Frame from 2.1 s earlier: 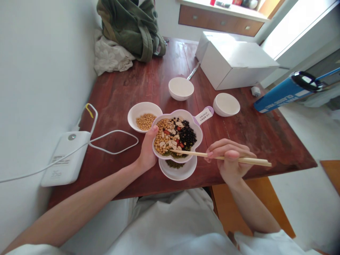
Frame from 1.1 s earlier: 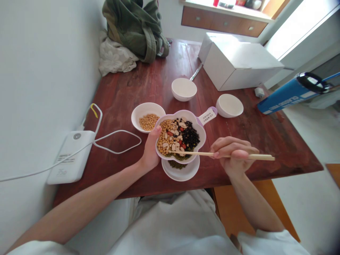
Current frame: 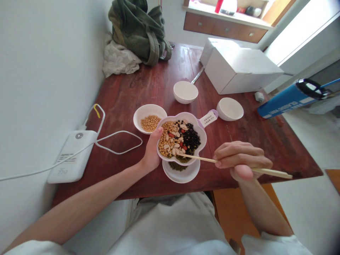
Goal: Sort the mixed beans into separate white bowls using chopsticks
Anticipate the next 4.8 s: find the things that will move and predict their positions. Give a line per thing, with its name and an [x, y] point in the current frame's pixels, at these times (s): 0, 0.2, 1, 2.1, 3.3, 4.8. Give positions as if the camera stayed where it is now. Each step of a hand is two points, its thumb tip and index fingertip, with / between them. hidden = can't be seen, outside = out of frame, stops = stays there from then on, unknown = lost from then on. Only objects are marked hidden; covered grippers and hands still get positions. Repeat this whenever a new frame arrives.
pair of wooden chopsticks: [234, 165] [235, 164] [247, 177] [232, 162] [241, 132] [229, 127]
right hand: [243, 184]/[218, 171] [241, 183]/[217, 171] [252, 192]/[224, 178] [251, 152]/[227, 164] [275, 98]/[249, 125] [251, 102]/[235, 123]

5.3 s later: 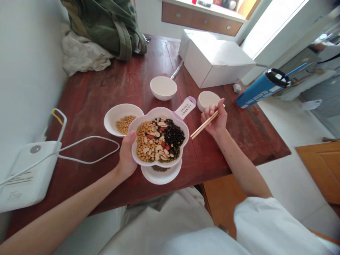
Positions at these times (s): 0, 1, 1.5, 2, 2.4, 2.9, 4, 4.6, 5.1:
pair of wooden chopsticks: [208, 122] [208, 124] [208, 125] [205, 121] [206, 120] [210, 121] [219, 101] [224, 113] [219, 113]
left hand: [137, 130]/[146, 124] [131, 128]/[137, 118] [131, 129]/[138, 122] [127, 130]/[135, 131] [129, 128]/[136, 129] unknown
right hand: [226, 92]/[212, 116] [222, 97]/[211, 118] [220, 99]/[210, 119] [221, 97]/[210, 116] [219, 98]/[213, 117] [225, 99]/[211, 115] [210, 109]/[196, 115] [210, 108]/[204, 120] [223, 95]/[211, 112]

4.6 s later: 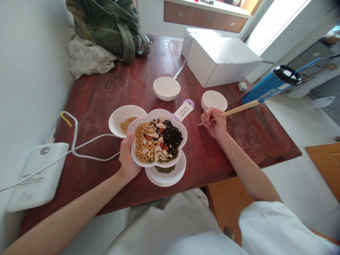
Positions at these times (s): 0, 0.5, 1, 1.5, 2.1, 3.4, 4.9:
flower-shaped scoop of mixed beans: [157, 139] [157, 139] [158, 139] [163, 146] [155, 134] [149, 137] [161, 129]
pair of wooden chopsticks: [229, 113] [225, 113] [205, 126] [207, 122] [209, 132] [204, 110] [202, 185]
white bowl with green mung beans: [166, 168] [166, 168] [166, 168] [166, 168] [166, 168] [180, 117] [181, 108]
white bowl: [214, 101] [214, 101] [214, 101] [214, 101] [214, 101] [214, 101] [177, 159]
left hand: [131, 130]/[139, 131] [134, 129]/[141, 124] [134, 128]/[146, 123] [145, 129]/[158, 126] [132, 126]/[141, 117] [123, 122]/[140, 117] [149, 135]/[147, 116]
right hand: [215, 108]/[208, 120] [228, 94]/[215, 112] [197, 121]/[185, 132] [195, 120]/[183, 123] [200, 142]/[186, 136] [187, 116]/[188, 119] [194, 172]/[187, 175]

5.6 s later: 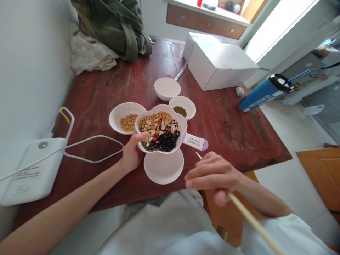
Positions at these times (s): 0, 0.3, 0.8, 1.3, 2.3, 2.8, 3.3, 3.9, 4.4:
flower-shaped scoop of mixed beans: [161, 130] [162, 130] [161, 132] [159, 135] [159, 138] stops
pair of wooden chopsticks: [234, 199] [272, 134] [232, 129] [213, 116] [196, 129] [197, 126] [192, 133] [190, 135] [196, 133]
left hand: [149, 132]/[152, 119] [152, 135]/[152, 119] [147, 132]/[150, 117] [143, 128]/[150, 118] [143, 128]/[150, 118] [144, 130]/[151, 117] stops
right hand: [216, 210]/[186, 190] [260, 128]/[231, 141] [235, 118]/[221, 133] [225, 106]/[204, 128] [212, 124]/[195, 133] [209, 129]/[195, 132] [204, 128]/[193, 136] [209, 119]/[194, 132] [209, 130]/[194, 137]

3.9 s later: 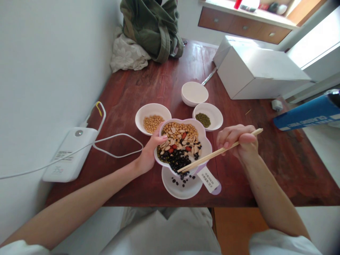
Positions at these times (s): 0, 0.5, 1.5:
pair of wooden chopsticks: [220, 151] [230, 151] [229, 154]
right hand: [251, 138]/[225, 148] [252, 152]/[225, 154] [267, 148]/[230, 155]

